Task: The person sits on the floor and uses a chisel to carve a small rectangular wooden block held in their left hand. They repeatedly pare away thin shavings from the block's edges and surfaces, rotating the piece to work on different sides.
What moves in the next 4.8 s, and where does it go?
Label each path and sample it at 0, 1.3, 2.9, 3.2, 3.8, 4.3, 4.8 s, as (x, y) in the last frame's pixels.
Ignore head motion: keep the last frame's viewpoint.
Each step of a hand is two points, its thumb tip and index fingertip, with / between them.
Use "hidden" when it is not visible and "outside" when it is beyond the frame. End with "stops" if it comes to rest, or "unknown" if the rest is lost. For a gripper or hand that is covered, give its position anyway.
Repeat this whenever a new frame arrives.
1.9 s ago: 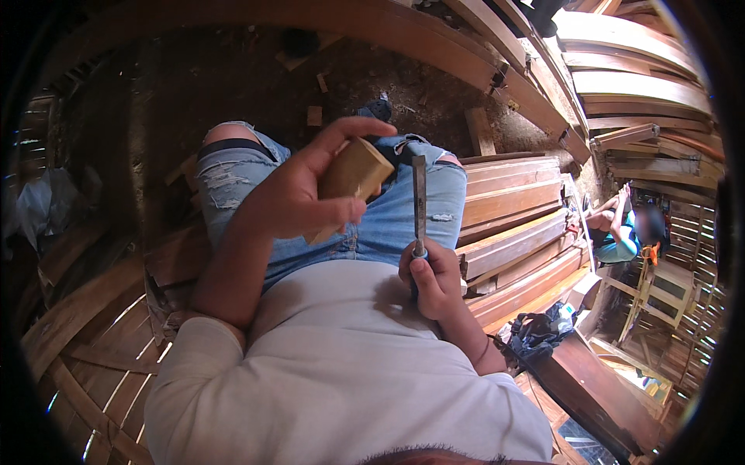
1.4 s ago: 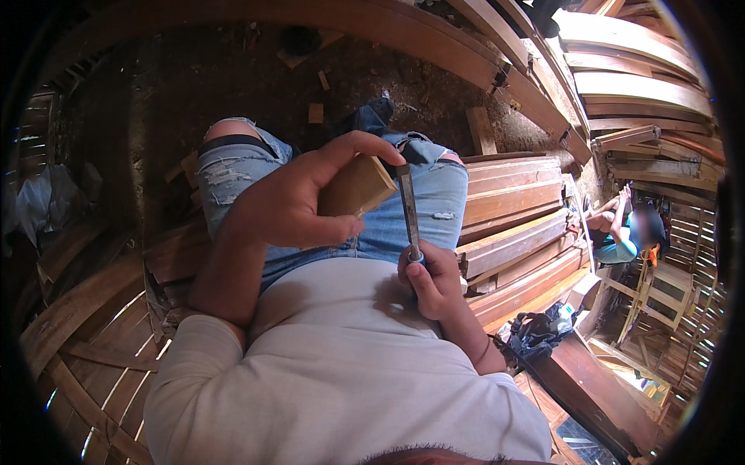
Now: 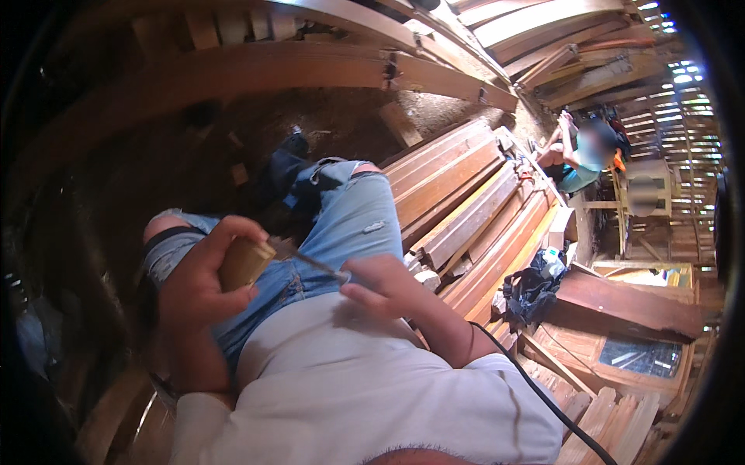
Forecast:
small rectangular wooden block: (243, 265) (304, 281) (272, 221) (273, 222) (277, 217) (274, 205) (263, 199)
blue-handled chisel: (335, 274) (374, 238) (406, 217) (431, 227) (393, 217) (331, 247) (311, 249)
left hand: (251, 300)/(261, 235) (304, 312)/(330, 215) (270, 210)/(276, 198) (270, 211)/(277, 200) (274, 208)/(272, 185) (276, 204)/(262, 174) (266, 198)/(248, 172)
right hand: (343, 288)/(348, 276) (358, 246)/(364, 235) (413, 211)/(402, 212) (429, 222)/(424, 224) (397, 204)/(383, 213) (326, 225)/(320, 241) (300, 227)/(299, 245)

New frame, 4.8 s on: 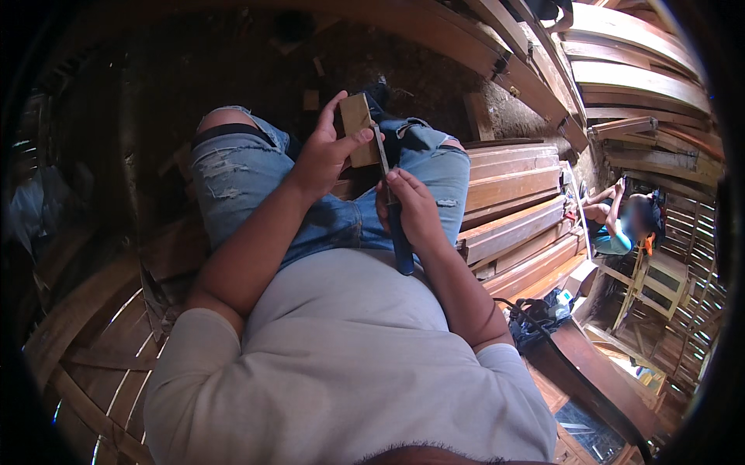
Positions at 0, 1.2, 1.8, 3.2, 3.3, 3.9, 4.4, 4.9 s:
small rectangular wooden block: (359, 130) (352, 136) (352, 136) (364, 152) (356, 151) (354, 154) (355, 149) (339, 138)
blue-handled chisel: (391, 198) (384, 206) hidden (381, 211) (374, 207) (373, 199) (374, 194) (358, 189)
left hand: (367, 130)/(348, 98) (367, 137)/(351, 98) (368, 136)/(350, 101) (375, 142)/(359, 116) (371, 141)/(356, 116) (366, 141)/(356, 121) (363, 138)/(352, 109) (357, 134)/(334, 96)

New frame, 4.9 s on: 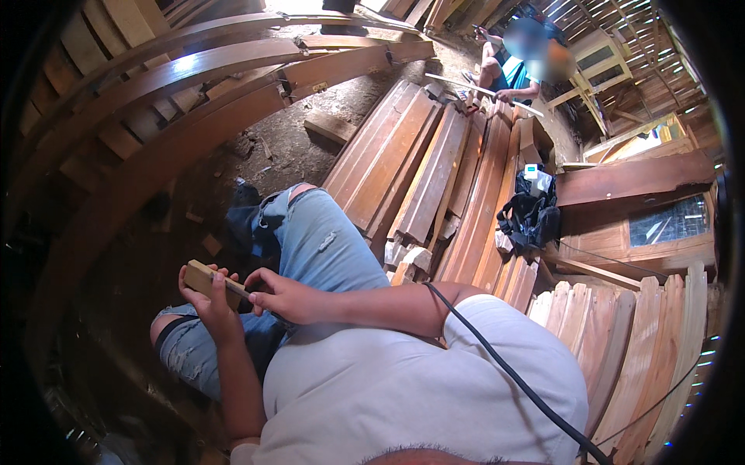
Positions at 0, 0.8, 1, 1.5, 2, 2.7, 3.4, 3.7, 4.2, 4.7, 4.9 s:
right hand: (251, 298)/(247, 287) (252, 295)/(265, 314) (252, 296)/(265, 314) (253, 295)/(266, 312) (254, 295)/(266, 312) (255, 295)/(266, 312) (259, 295)/(270, 310) (260, 292)/(256, 290) stops

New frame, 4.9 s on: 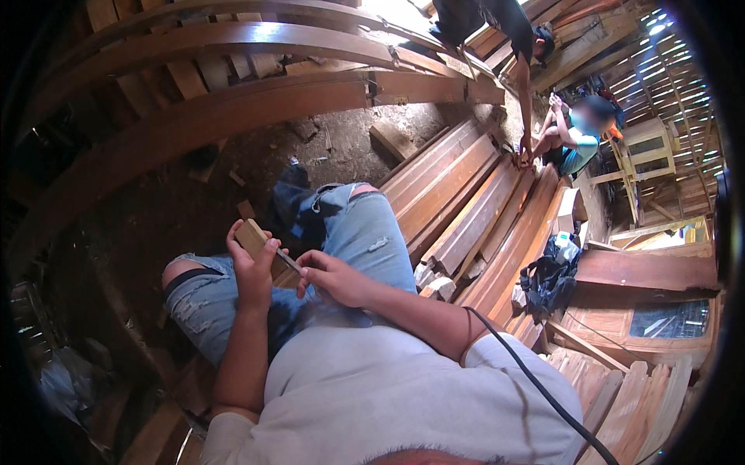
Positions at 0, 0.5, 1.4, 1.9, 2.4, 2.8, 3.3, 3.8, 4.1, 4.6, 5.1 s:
small rectangular wooden block: (258, 248) (260, 248) (260, 248) (260, 248) (261, 243) (257, 242) (256, 243) (260, 241) (261, 243) (267, 246) (273, 248)
blue-handled chisel: (304, 274) (304, 274) (303, 274) (304, 274) (307, 272) (317, 277) stops
right hand: (302, 270)/(294, 269) (301, 271)/(294, 268) (302, 272)/(294, 268) (302, 272)/(294, 269) (305, 270)/(300, 266) (308, 268)/(315, 276) (306, 271)/(315, 279) (309, 273)/(316, 285) (308, 272)/(301, 269) (309, 273)/(301, 270) (309, 271)/(298, 264)

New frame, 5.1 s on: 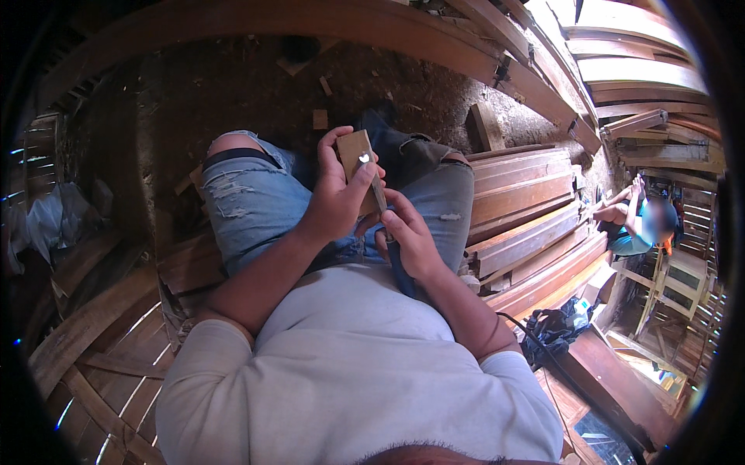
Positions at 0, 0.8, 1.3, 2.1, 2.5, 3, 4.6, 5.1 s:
small rectangular wooden block: (360, 167) (347, 158) (345, 161) (362, 175) (357, 157) (370, 166) (354, 150) (357, 156)
blue-handled chisel: (387, 224) (388, 228) (387, 230) (393, 232) (393, 232) (397, 237) (386, 220) (383, 227)
left hand: (371, 166)/(355, 133) (374, 170)/(336, 121) (373, 173)/(338, 123) (385, 178)/(357, 139) (384, 171)/(351, 118) (392, 180)/(364, 129) (380, 150)/(348, 98) (380, 160)/(353, 100)
right hand: (387, 210)/(371, 195) (386, 215)/(378, 188) (387, 218)/(370, 196) (396, 221)/(378, 204) (397, 223)/(377, 197) (400, 227)/(381, 201) (387, 199)/(365, 191) (387, 209)/(363, 194)

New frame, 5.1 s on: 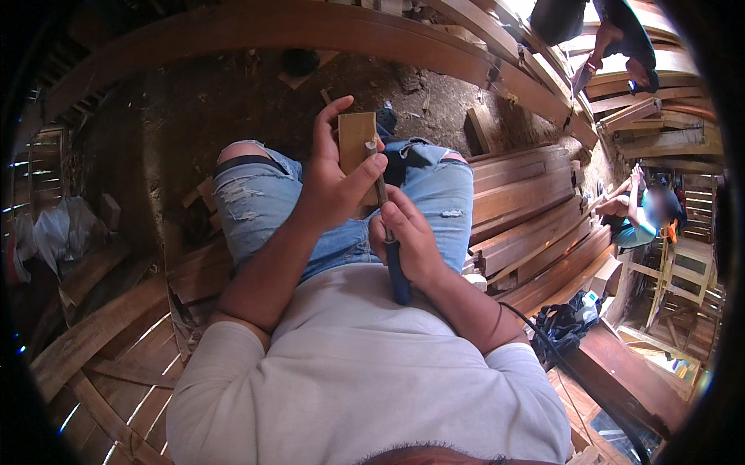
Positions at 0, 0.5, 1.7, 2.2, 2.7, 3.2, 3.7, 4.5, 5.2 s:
small rectangular wooden block: (359, 155) (362, 155) (376, 154) (379, 167) (393, 184) (380, 166) (389, 180) (391, 184) (392, 189)
blue-handled chisel: (387, 221) (387, 223) (397, 223) (398, 232) (404, 240) (400, 231) (403, 236) (404, 237) (405, 242)
left hand: (380, 156)/(353, 105) (382, 158)/(355, 115) (402, 162)/(373, 119) (405, 176)/(380, 134) (407, 189)/(387, 146) (400, 176)/(377, 130) (407, 188)/(389, 145) (409, 193)/(391, 152) (408, 198)/(388, 157)
right hand: (389, 202)/(366, 191) (391, 206)/(372, 191) (405, 210)/(383, 193) (402, 217)/(380, 207) (411, 225)/(387, 216) (405, 218)/(383, 208) (412, 217)/(384, 213) (416, 218)/(386, 213) (418, 223)/(385, 217)

